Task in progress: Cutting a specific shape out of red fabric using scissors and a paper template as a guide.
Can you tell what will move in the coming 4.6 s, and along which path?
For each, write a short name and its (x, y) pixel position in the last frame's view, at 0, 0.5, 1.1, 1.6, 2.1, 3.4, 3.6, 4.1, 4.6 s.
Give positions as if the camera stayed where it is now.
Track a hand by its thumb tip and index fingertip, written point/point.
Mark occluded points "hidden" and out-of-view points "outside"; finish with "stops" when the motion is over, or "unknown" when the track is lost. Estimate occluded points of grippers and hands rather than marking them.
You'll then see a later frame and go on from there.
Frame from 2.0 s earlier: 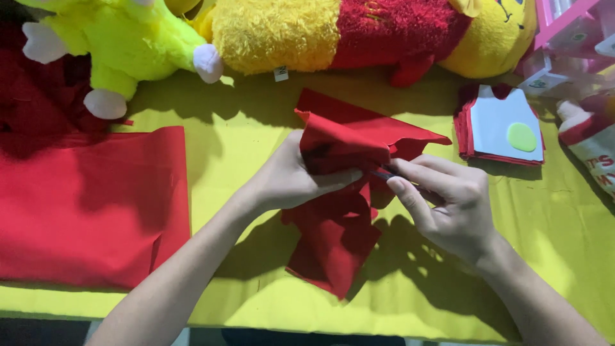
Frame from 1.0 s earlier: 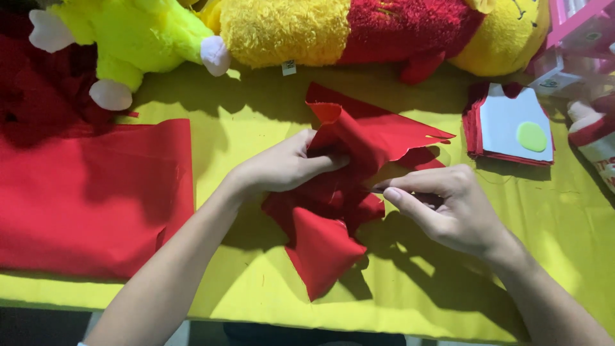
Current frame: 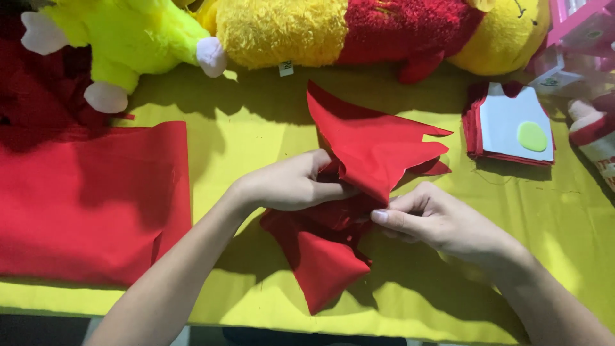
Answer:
red fabric piece with white markings: (356, 185) (356, 185) (357, 187) (357, 187) (357, 188) (348, 188) (351, 195) (387, 178) (383, 177)
small red-handled scissors: (377, 217) (376, 219) (375, 219) (373, 220) (373, 220) (416, 193) (392, 199) (462, 159) (459, 166)
left hand: (361, 181)/(364, 189) (356, 190)/(365, 194) (360, 191)/(373, 195) (364, 192)/(362, 204) (363, 194)/(373, 195) (348, 165)/(360, 156) (353, 187)/(366, 148) (352, 205)/(354, 118) (380, 211)/(341, 80)
right hand: (377, 222)/(404, 249) (376, 224)/(409, 250) (374, 225)/(409, 252) (373, 226)/(402, 253) (366, 219)/(422, 230) (377, 204)/(386, 172) (369, 205)/(375, 188) (433, 152)/(431, 146) (430, 152)/(459, 178)

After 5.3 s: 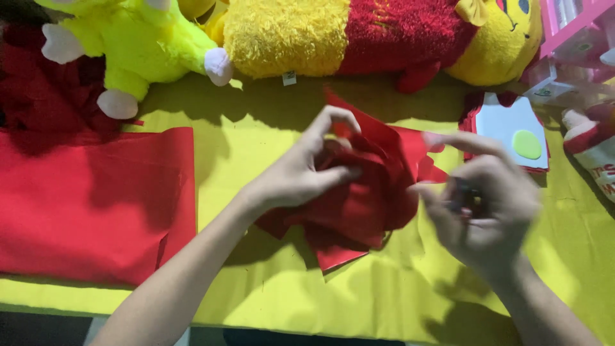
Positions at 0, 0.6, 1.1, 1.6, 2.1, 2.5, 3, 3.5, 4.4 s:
red fabric piece with white markings: (365, 185) (399, 147) (394, 150) (395, 155) (384, 161) (382, 165) (388, 161) (369, 146) (368, 138)
small red-handled scissors: (467, 197) (484, 142) (471, 147) (476, 142) (468, 145) (469, 149) (497, 184) (409, 179) (403, 178)
left hand: (359, 171)/(354, 139) (364, 145)/(318, 168) (355, 160)/(340, 136) (366, 179)/(353, 117) (366, 197)/(361, 118) (367, 190)/(361, 119) (348, 158)/(368, 152) (366, 175)/(368, 144) (353, 158)/(351, 129)
right hand: (417, 182)/(450, 201) (440, 137)/(434, 131) (418, 135)/(422, 143) (433, 132)/(442, 145) (415, 144)/(431, 157) (422, 146)/(439, 158) (467, 162)/(484, 159) (405, 178)/(391, 151) (410, 176)/(413, 210)

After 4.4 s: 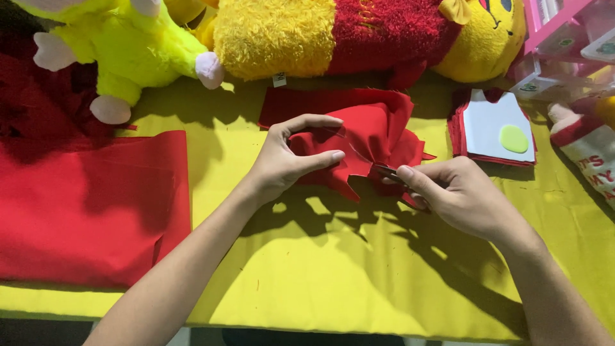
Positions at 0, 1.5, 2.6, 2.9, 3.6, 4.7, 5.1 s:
small red-handled scissors: (394, 175) (388, 173) (380, 172) (378, 171) (376, 170) (381, 166) (381, 167)
left hand: (344, 157)/(341, 128) (344, 160)/(343, 111) (361, 171)/(342, 118) (360, 172)/(343, 117) (362, 172)/(343, 115) (357, 165)/(342, 114) (357, 170)/(345, 116)
right hand: (400, 172)/(404, 206) (396, 179)/(381, 187) (385, 178)/(367, 168) (384, 179)/(367, 173) (378, 177)/(363, 174) (385, 173)/(373, 164) (387, 175)/(374, 167)

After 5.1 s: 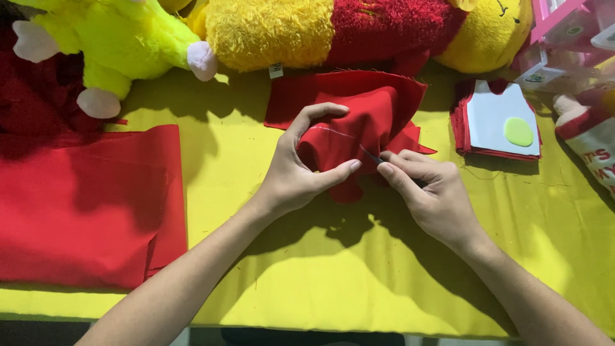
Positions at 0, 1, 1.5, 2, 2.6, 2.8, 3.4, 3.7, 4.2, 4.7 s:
red fabric piece with white markings: (358, 125) (361, 128) (361, 128) (362, 128) (360, 129) (359, 131) (359, 138) stops
small red-handled scissors: (381, 161) (382, 162) (381, 162) (381, 162) (392, 169) (403, 176) (382, 168) stops
left hand: (356, 166)/(344, 109) (366, 172)/(350, 113) (368, 174)/(350, 114) (369, 174)/(352, 116) (341, 139)/(340, 102) (343, 147)/(344, 109) (347, 162)/(350, 114) (354, 172)/(357, 123) stops
right hand: (387, 170)/(374, 162) (383, 168)/(371, 174) (385, 167)/(376, 186) (383, 164)/(386, 196) (400, 166)/(404, 205) (414, 176)/(388, 175) (391, 167)/(375, 178) (390, 170)/(392, 209) (387, 175)/(373, 192) (389, 176)/(374, 174)

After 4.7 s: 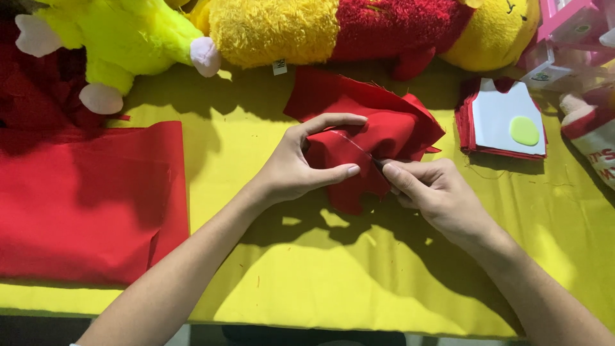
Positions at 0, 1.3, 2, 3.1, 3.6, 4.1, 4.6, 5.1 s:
left hand: (359, 171)/(363, 118) (361, 179)/(369, 125) (363, 187)/(375, 134) (360, 167)/(370, 124) (360, 152)/(371, 113) (363, 158)/(367, 122) (367, 167)/(369, 122) (367, 171)/(370, 124)
right hand: (394, 175)/(378, 172) (384, 175)/(392, 206) (382, 176)/(400, 209) (387, 173)/(402, 204) (383, 171)/(399, 203) (385, 170)/(395, 199) (378, 173)/(390, 202) (381, 179)/(375, 192)

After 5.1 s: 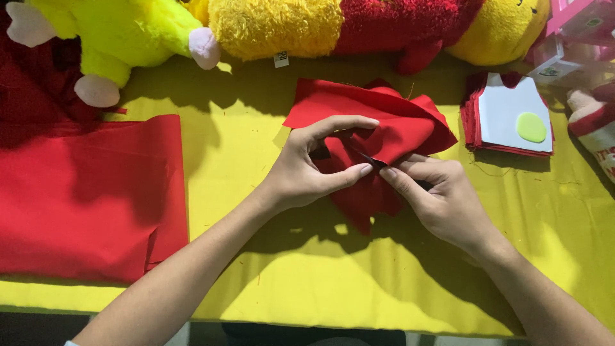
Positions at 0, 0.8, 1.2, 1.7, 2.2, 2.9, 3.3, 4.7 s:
small red-handled scissors: (379, 164) (375, 168) (375, 168) (375, 167) (374, 166) (423, 151) (426, 147) (405, 152)
left hand: (371, 168)/(375, 119) (373, 178)/(385, 127) (375, 182)/(386, 128) (375, 184)/(386, 126) (374, 182)/(386, 119) (375, 181)/(360, 82) (358, 140)/(332, 92) (356, 155)/(357, 149)
right hand: (384, 176)/(379, 189) (386, 181)/(376, 184) (387, 183)/(377, 186) (387, 181)/(381, 188) (381, 176)/(380, 195) (401, 153)/(394, 146) (407, 150)/(415, 165) (407, 160)/(401, 152)

